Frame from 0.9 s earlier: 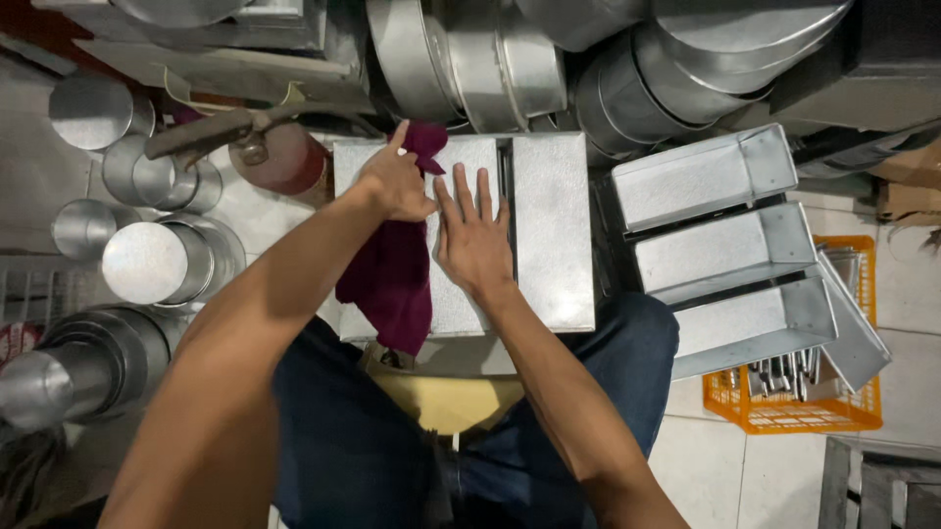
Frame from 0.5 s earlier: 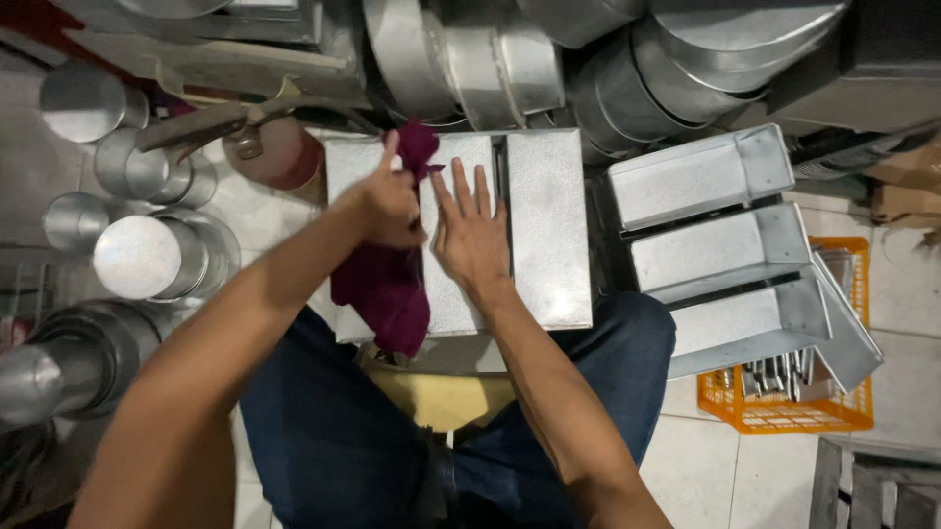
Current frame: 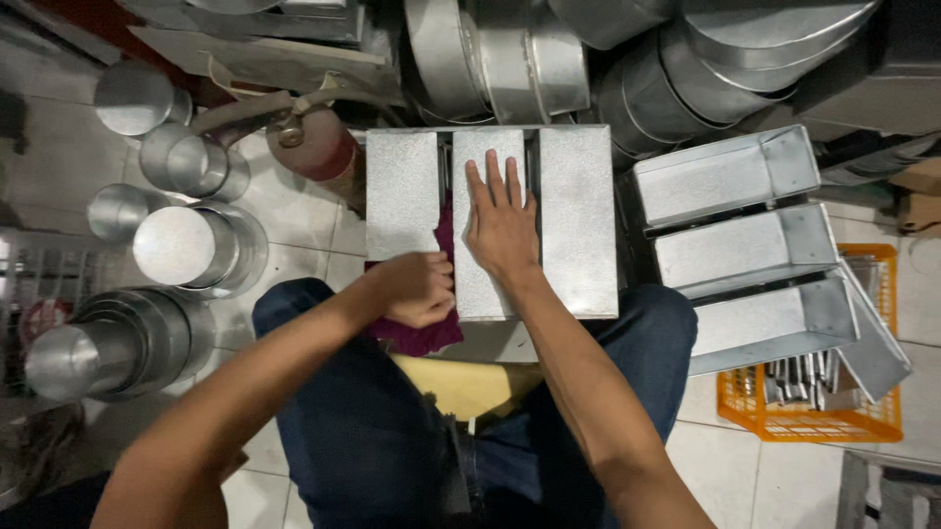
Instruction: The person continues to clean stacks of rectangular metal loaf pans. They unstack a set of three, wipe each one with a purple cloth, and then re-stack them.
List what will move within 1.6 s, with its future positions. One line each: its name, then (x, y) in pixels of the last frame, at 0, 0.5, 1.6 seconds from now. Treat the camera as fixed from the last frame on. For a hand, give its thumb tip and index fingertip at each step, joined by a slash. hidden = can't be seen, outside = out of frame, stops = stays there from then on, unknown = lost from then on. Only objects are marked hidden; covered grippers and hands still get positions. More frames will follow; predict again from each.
purple cloth: (428, 316) (417, 271) (282, 155)
left hand: (459, 317)/(435, 312) (462, 206)/(469, 197) (238, 19)/(202, 79)

